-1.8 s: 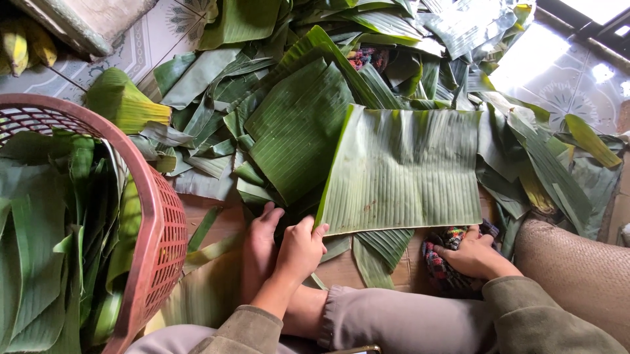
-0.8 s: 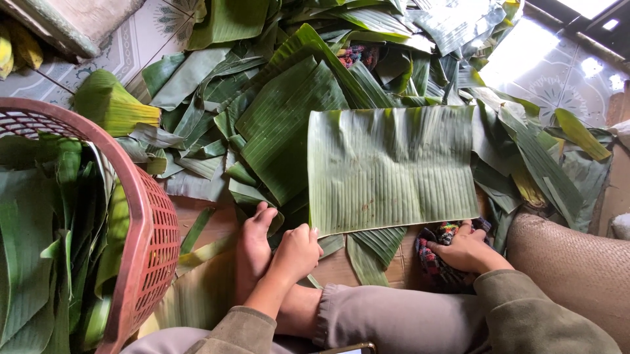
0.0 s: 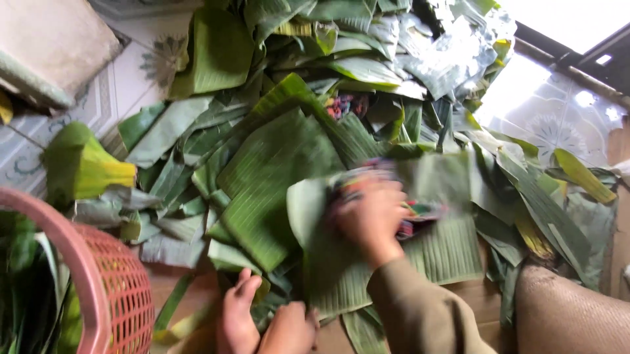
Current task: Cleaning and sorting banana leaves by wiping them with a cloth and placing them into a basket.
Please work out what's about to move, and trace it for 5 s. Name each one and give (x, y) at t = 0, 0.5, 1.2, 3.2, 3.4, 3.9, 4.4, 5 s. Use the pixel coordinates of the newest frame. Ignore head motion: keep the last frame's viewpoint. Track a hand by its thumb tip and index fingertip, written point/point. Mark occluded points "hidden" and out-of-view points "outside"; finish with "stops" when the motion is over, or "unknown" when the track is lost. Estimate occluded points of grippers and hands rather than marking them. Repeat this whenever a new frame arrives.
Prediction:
large rectangular banana leaf piece: (394, 231) (383, 220) (319, 216) (350, 267) (347, 266) (298, 260) outside outside
multicolored knitted cloth: (379, 195) (368, 247) (471, 259) (411, 219) (375, 229) (472, 261) (484, 270) (499, 275)
squarish pale banana leaf piece: (367, 298) (367, 298) (367, 298) (367, 298) (367, 298) (367, 298) (367, 298) (414, 268)
left hand: (272, 291)/(273, 291) (283, 295)/(281, 305) (237, 282)/(236, 255) (243, 273)/(244, 266) (248, 273)/(249, 267) (234, 307)/(232, 288) (339, 320)/(330, 292) (384, 303)/(404, 285)
right hand: (341, 208)/(362, 195) (369, 250)/(360, 229) (447, 253)/(475, 226) (382, 233)/(387, 219) (360, 252)/(358, 238) (441, 265)/(453, 227) (445, 265)/(465, 229) (450, 263)/(467, 225)

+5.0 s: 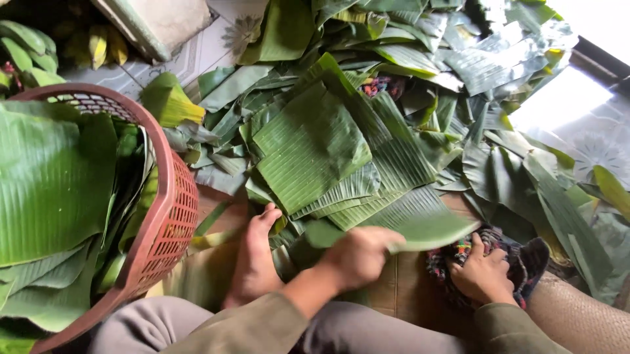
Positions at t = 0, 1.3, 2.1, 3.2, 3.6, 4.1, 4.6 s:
multicolored knitted cloth: (487, 261) (445, 249) stops
squarish pale banana leaf piece: (408, 226) (373, 223) (357, 213) (353, 201) (358, 206) stops
left hand: (378, 249)/(397, 241) (315, 221)/(296, 184) (292, 202)/(303, 186) (292, 192)/(280, 200) (296, 197)/(289, 201) (295, 197)/(288, 197) (288, 191)/(285, 198)
right hand: (454, 263)/(480, 234) (337, 344)/(350, 339) (342, 348)/(336, 342) (341, 348)/(328, 338) (342, 344)/(327, 335) stops

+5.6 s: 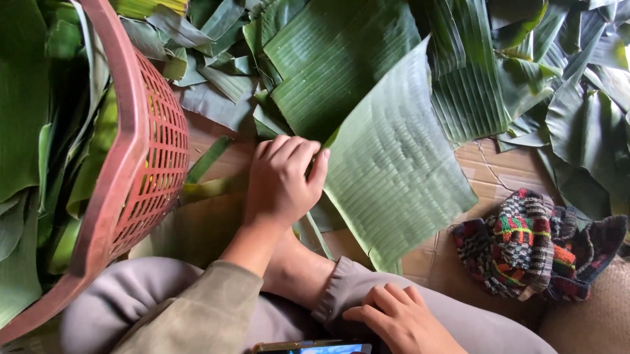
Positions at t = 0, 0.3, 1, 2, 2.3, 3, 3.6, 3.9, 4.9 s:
squarish pale banana leaf piece: (399, 162) (398, 177) (392, 165) stops
left hand: (323, 153)/(317, 156) (321, 176)/(315, 173) (313, 172)/(308, 183) (311, 171)/(307, 181) (311, 170)/(305, 186) (316, 169)/(311, 177) (315, 169)/(309, 179) (315, 169)/(309, 178) (318, 167)/(311, 171)
right hand: (369, 333)/(347, 313) (353, 352)/(347, 312) (352, 353)/(348, 312) (355, 352)/(350, 312) (355, 351)/(350, 311) (358, 349)/(349, 311) (358, 346)/(349, 309) stops

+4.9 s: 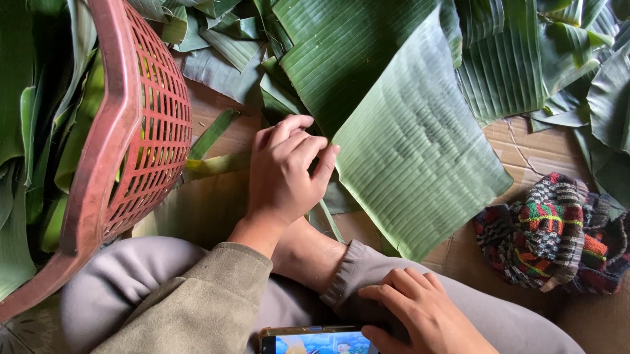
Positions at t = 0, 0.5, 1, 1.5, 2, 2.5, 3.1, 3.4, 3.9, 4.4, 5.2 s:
squarish pale banana leaf piece: (420, 146) (424, 162) (424, 150) (430, 154) (420, 154) (429, 158) (420, 120) (426, 123) (423, 117) (428, 124) (445, 125)
left hand: (332, 146)/(324, 150) (338, 156)/(323, 160) (340, 147)/(325, 157) (339, 147)/(330, 148) (332, 147)/(329, 136) (336, 142)/(331, 137) (326, 131)/(323, 134) (329, 139)/(322, 143) (323, 136)/(322, 138) (321, 138)/(328, 116) (343, 148)/(334, 139)
right hand: (368, 333)/(361, 296) (368, 331)/(362, 296) (370, 331)/(362, 294) (371, 330)/(362, 295) (370, 330)/(363, 295) (373, 315)/(364, 286) (370, 317)/(367, 286) (369, 288)/(372, 271) (351, 252)/(374, 261) (350, 262)/(372, 266) (350, 264)/(370, 265)

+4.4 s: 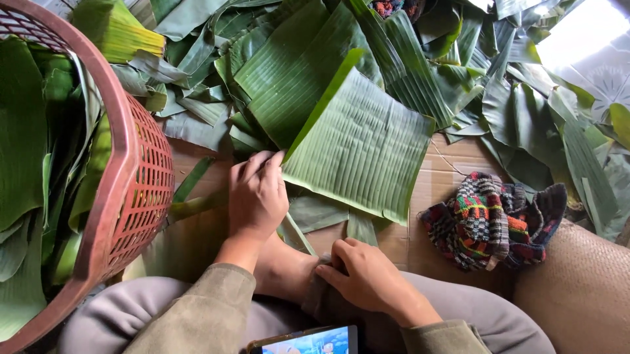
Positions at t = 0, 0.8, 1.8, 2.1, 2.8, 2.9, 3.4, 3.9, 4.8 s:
squarish pale banana leaf piece: (359, 146) (373, 144) (378, 150) (375, 147) (376, 150) (376, 150) (367, 145) (364, 147) (369, 153)
left hand: (279, 169)/(281, 151) (299, 175)/(290, 169) (299, 174)/(291, 180) (306, 181)/(291, 185) (298, 162)/(295, 160) (296, 163)/(294, 158) (290, 160)/(291, 149) (293, 161)/(293, 149) (296, 168)/(293, 161)

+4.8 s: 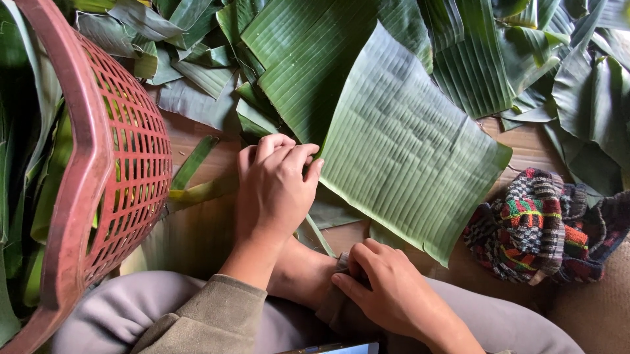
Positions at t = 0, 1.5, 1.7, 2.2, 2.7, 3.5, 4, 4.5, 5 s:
squarish pale banana leaf piece: (408, 148) (409, 149) (409, 152) (408, 148) (409, 149) (414, 161) (409, 151) (409, 154) (410, 157)
left hand: (316, 160)/(312, 151) (316, 159)/(309, 156) (318, 164)/(312, 147) (316, 161)/(311, 151) (317, 160)/(311, 151) (317, 161)/(310, 161) (324, 158)/(311, 164) stops

